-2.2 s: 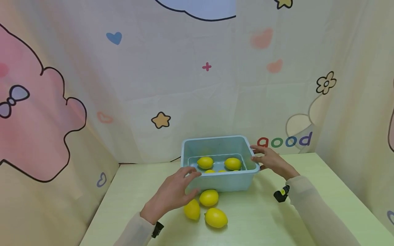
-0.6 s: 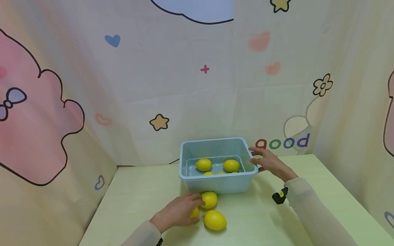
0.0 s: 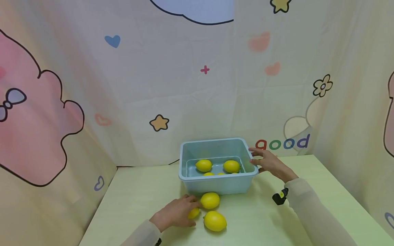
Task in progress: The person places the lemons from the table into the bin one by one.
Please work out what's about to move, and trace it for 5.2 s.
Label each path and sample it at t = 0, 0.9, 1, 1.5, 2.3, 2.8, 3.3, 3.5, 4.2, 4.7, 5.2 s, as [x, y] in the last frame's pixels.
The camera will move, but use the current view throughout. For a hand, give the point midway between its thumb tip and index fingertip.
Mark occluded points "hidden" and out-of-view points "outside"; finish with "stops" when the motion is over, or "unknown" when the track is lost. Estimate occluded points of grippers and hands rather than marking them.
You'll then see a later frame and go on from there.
yellow lemon: [192, 213] [190, 217] [191, 216] [196, 210] [195, 187] [195, 172] [194, 162] [194, 157] [195, 149] [195, 148] [194, 146]
left hand: [201, 210] [198, 215] [198, 214] [202, 208] [202, 185] [201, 171] [202, 162] [202, 158] [201, 150] stops

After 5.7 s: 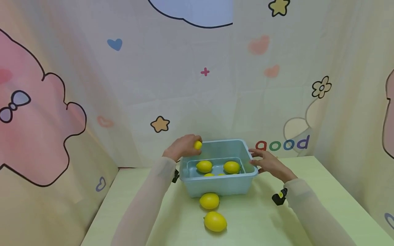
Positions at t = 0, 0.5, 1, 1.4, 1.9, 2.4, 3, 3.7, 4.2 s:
yellow lemon: [196, 145] [196, 146] [197, 148] [197, 150] [196, 173] stops
left hand: [203, 147] [203, 148] [204, 150] [203, 153] [204, 152] [206, 151] [207, 153] [213, 159] [214, 167]

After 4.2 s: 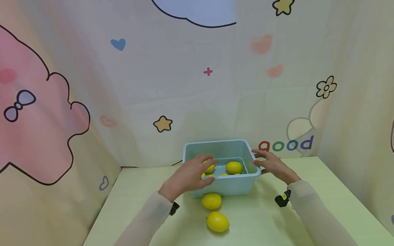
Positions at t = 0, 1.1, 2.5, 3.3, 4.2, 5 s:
yellow lemon: [218, 222] [218, 222] [219, 222] [216, 232] [214, 223] [213, 205]
left hand: [217, 168] [225, 199] [225, 221] [220, 229] [218, 219] [218, 204]

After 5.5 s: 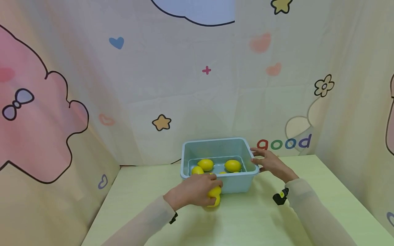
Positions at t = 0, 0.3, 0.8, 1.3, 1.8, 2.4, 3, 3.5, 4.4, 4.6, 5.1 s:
yellow lemon: [213, 191] [213, 182] [210, 171] [208, 161] [207, 151] [206, 150] [206, 151] [208, 153] [214, 171] stops
left hand: [218, 189] [219, 181] [216, 170] [215, 161] [213, 153] [212, 151] [212, 152] [214, 153] [215, 153] stops

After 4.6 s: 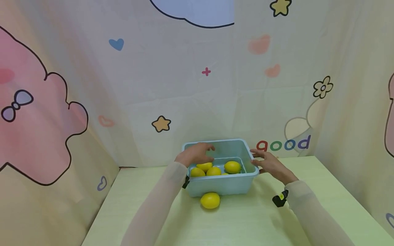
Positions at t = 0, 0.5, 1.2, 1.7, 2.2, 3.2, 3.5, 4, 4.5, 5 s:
yellow lemon: [210, 200] [210, 200] [210, 200] [210, 200] [210, 200] [210, 200] [210, 200] [210, 200] [212, 204] [213, 216]
left hand: [216, 153] [217, 154] [218, 164] [216, 171] [217, 182] [217, 196] [219, 198] [219, 201] [218, 203] [219, 212]

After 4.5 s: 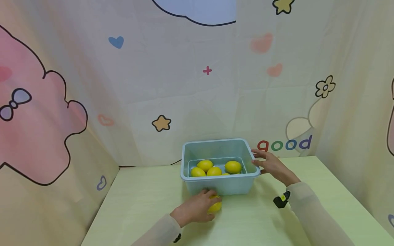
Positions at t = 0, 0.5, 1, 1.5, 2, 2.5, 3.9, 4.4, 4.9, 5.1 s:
yellow lemon: [213, 205] [213, 217] [209, 220] [209, 219] [209, 213] [209, 206] [208, 184] [209, 175] [210, 167] [209, 161]
left hand: [219, 204] [220, 213] [216, 217] [215, 216] [215, 210] [216, 203] [216, 181] [217, 174] [218, 166] [218, 162]

